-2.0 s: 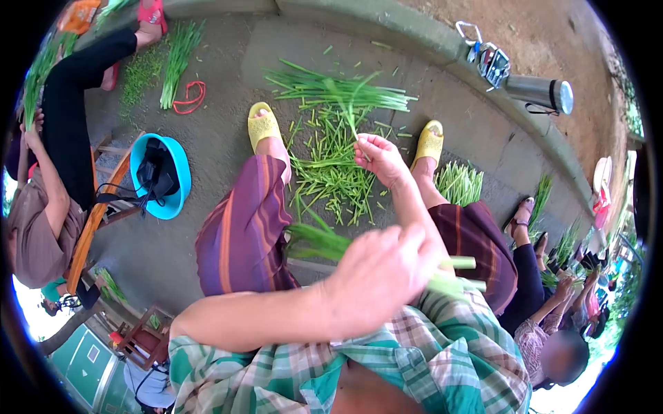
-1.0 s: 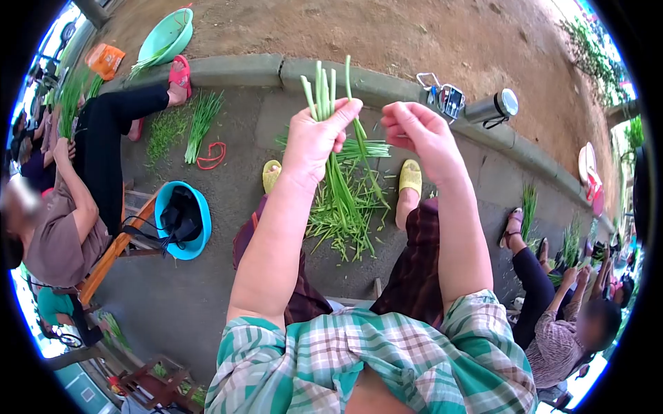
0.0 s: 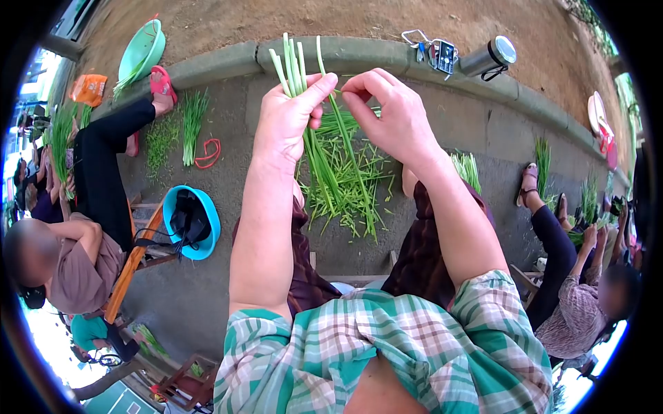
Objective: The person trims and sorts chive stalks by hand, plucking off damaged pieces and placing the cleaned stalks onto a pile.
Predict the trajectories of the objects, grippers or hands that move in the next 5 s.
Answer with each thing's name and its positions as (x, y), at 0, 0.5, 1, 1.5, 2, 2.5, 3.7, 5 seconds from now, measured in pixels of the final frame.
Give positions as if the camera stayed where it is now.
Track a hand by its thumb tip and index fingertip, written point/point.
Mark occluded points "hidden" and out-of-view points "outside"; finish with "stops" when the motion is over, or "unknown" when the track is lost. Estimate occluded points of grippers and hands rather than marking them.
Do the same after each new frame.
bunch of green chive stalks: (311, 140) (305, 132) (245, 121) (234, 124) (225, 123) (224, 117) (250, 114) (268, 123)
single chive stalk: (340, 122) (335, 109) (286, 98) (270, 99) (258, 92) (248, 76) (268, 79) hidden
left hand: (333, 79)/(328, 80) (321, 73)/(319, 74) (215, 66)/(222, 65) (194, 74)/(201, 72) (182, 80)/(188, 78) (170, 82)/(177, 78) (218, 59)/(229, 57) (236, 57)/(254, 60)
right hand: (352, 97)/(354, 92) (339, 91)/(344, 85) (391, 72)/(378, 70) (370, 96)/(362, 110) (360, 116)/(361, 126) (384, 82)/(379, 88) (345, 99)/(345, 109) (367, 194)/(372, 193)

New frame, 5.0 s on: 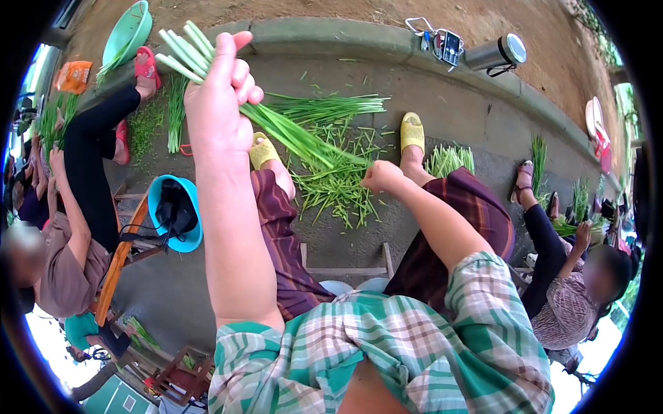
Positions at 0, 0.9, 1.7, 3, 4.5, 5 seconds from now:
bunch of green chive stalks: (264, 116) (389, 200) (390, 203) (394, 196) (381, 204) (280, 130)
small handful of chive stalks: hidden hidden hidden (331, 107) (325, 101) (292, 36)
left hand: (227, 35)/(249, 40) (407, 206)/(416, 181) (406, 208)/(421, 181) (407, 195)/(422, 175) (411, 206)/(423, 182) (356, 109)/(363, 75)
right hand: (364, 188)/(368, 186) (384, 105)/(384, 97) (373, 96)/(373, 92) (367, 101)/(364, 97) (358, 110)/(353, 120) (373, 68)/(361, 80)

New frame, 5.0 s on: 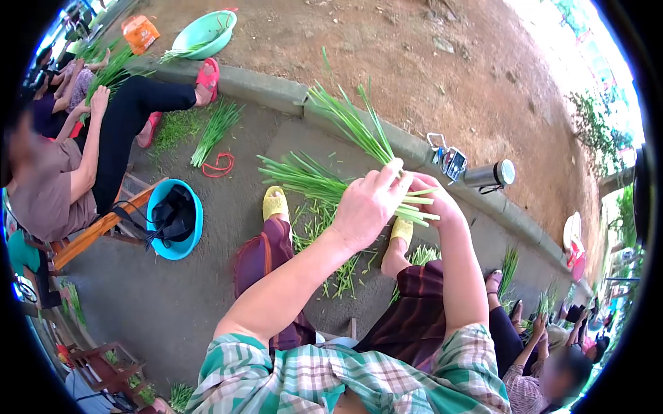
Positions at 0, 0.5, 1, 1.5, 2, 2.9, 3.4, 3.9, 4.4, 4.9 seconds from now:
bunch of green chive stalks: (342, 190) (346, 192) (339, 150) (338, 174) (361, 172) (357, 170) (340, 162) (341, 157) (319, 152) (314, 148)
small handful of chive stalks: (363, 129) (360, 163) hidden hidden hidden hidden hidden hidden hidden hidden
left hand: (395, 194)/(405, 175) (395, 207)/(410, 189) (347, 121)/(345, 115) (346, 118)/(339, 117) (381, 134)/(374, 129) (381, 143)/(378, 136) (358, 126)/(351, 123) (353, 117)/(349, 110) (293, 95)/(289, 91) (292, 92)/(286, 90)
right hand: (406, 172)/(394, 177) (439, 196)/(411, 218) (450, 164)/(425, 170) (417, 185)/(404, 189) (374, 205)/(382, 197) (388, 178)/(379, 182) (392, 187)/(386, 187) (396, 177)/(392, 179) (447, 170)/(441, 166) (391, 198)/(380, 202)

